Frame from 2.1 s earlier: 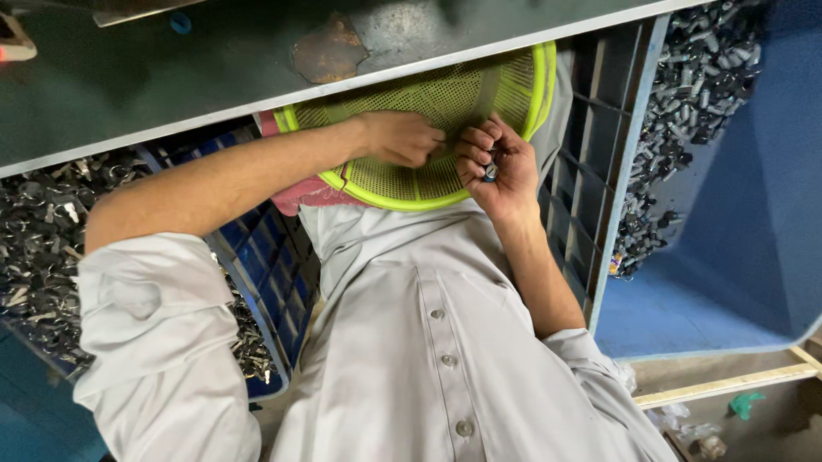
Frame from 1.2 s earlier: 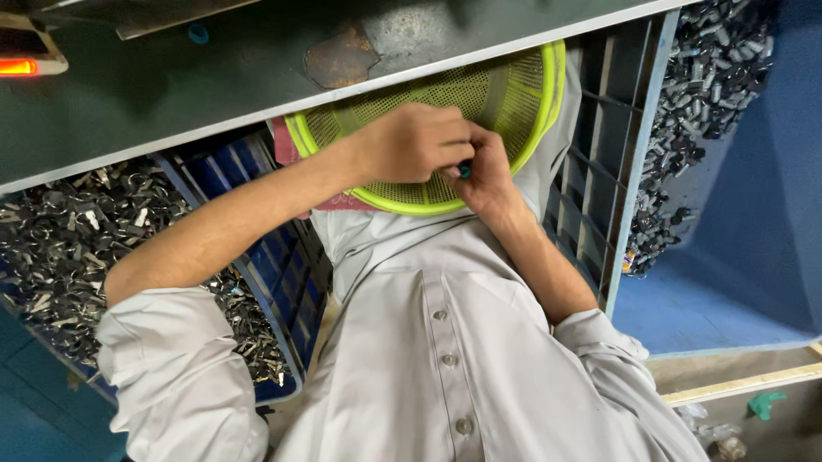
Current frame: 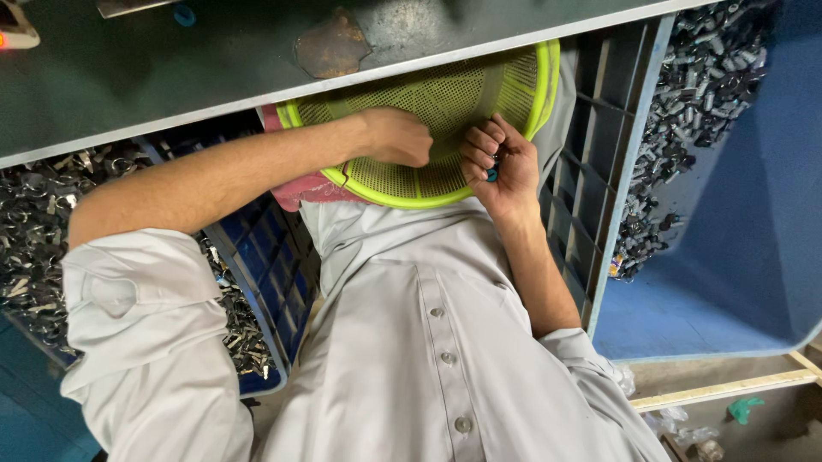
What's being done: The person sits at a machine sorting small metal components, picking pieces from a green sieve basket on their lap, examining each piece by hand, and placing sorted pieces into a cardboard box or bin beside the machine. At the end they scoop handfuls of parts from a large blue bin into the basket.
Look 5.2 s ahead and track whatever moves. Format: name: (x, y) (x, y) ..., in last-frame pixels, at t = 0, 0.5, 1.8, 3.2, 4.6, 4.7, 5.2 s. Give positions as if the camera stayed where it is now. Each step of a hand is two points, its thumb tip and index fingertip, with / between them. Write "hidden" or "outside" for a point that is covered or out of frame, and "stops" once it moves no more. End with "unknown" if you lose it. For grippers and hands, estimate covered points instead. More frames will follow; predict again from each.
small bunch of dark lock parts with blue caps: (493, 169) (472, 159) (483, 167) hidden hidden hidden hidden
left hand: (409, 154)/(398, 150) (439, 167)/(436, 158) (404, 158)/(405, 155) (381, 166)/(388, 155) (648, 166)/(686, 127) (665, 116)/(718, 98) (694, 72)/outside
right hand: (500, 115)/(504, 138) (478, 112)/(474, 128) (488, 118)/(493, 141) outside (592, 141)/(703, 122) (599, 142)/(703, 123) (694, 74)/(805, 59)

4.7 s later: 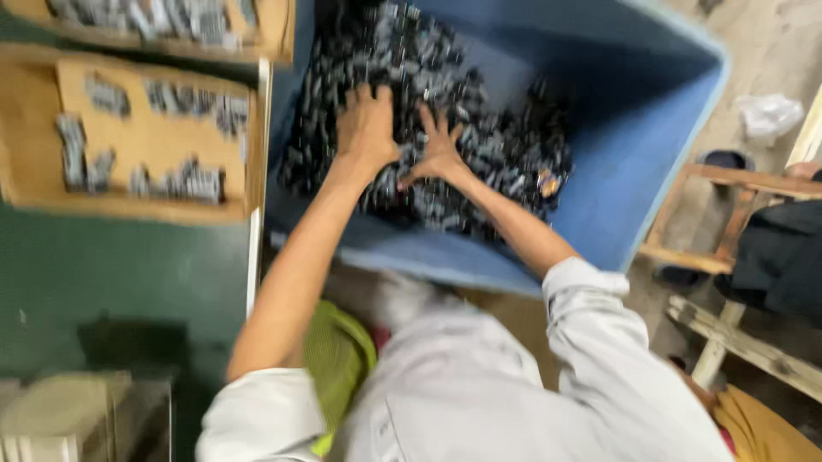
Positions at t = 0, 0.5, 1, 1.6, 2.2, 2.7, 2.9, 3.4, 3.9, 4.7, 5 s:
double handful of grey metal lock cylinders: hidden hidden (373, 66) (382, 79) (458, 87) (322, 403) (305, 400) (325, 345) stops
left hand: (385, 145)/(384, 99) (370, 81)/outside (366, 99)/(344, 11) (370, 109)/(355, 37) (429, 108)/(422, 84) (334, 439)/(288, 417) (325, 396)/(281, 395) (317, 354)/(297, 336) (332, 364)/(326, 348) (334, 349)/(328, 333) (325, 345)/(321, 332)
right hand: (392, 196)/(414, 90) (364, 97)/outside (358, 112)/(365, 10) (357, 111)/(361, 27) (412, 169)/(432, 68) (360, 415)/(311, 387) (342, 403)/(283, 374) (357, 224)/(343, 213) (372, 172)/(357, 157) (380, 206)/(353, 166) (381, 187)/(358, 135)

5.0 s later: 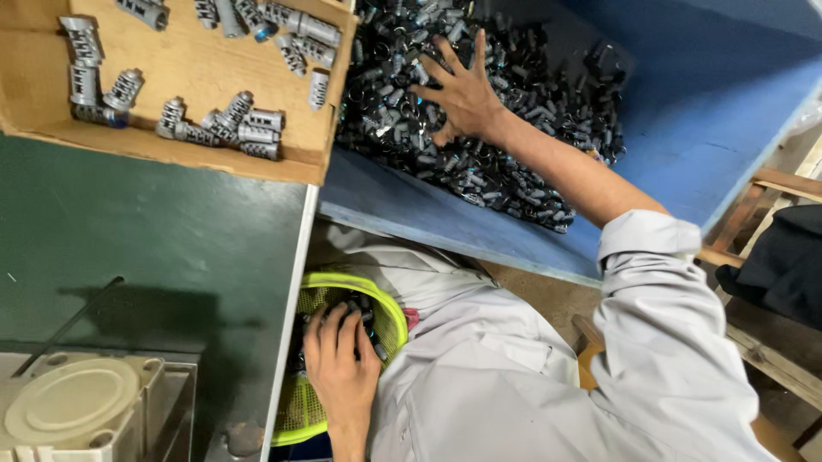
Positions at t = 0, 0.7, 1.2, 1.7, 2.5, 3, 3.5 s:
double handful of grey metal lock cylinders: hidden hidden hidden (431, 82) (420, 89) (460, 80) (540, 120)
left hand: (358, 325)/(356, 311) (425, 75)/outside (414, 118)/(422, 35) (413, 111)/(410, 43) (406, 108)/(408, 64) (433, 109)/(439, 61) (491, 135)/(499, 95)
right hand: (419, 149)/(400, 84) (441, 112)/outside (430, 123)/(465, 18) (442, 135)/(462, 42) (432, 132)/(442, 57) (456, 117)/(474, 54) (517, 176)/(543, 100)

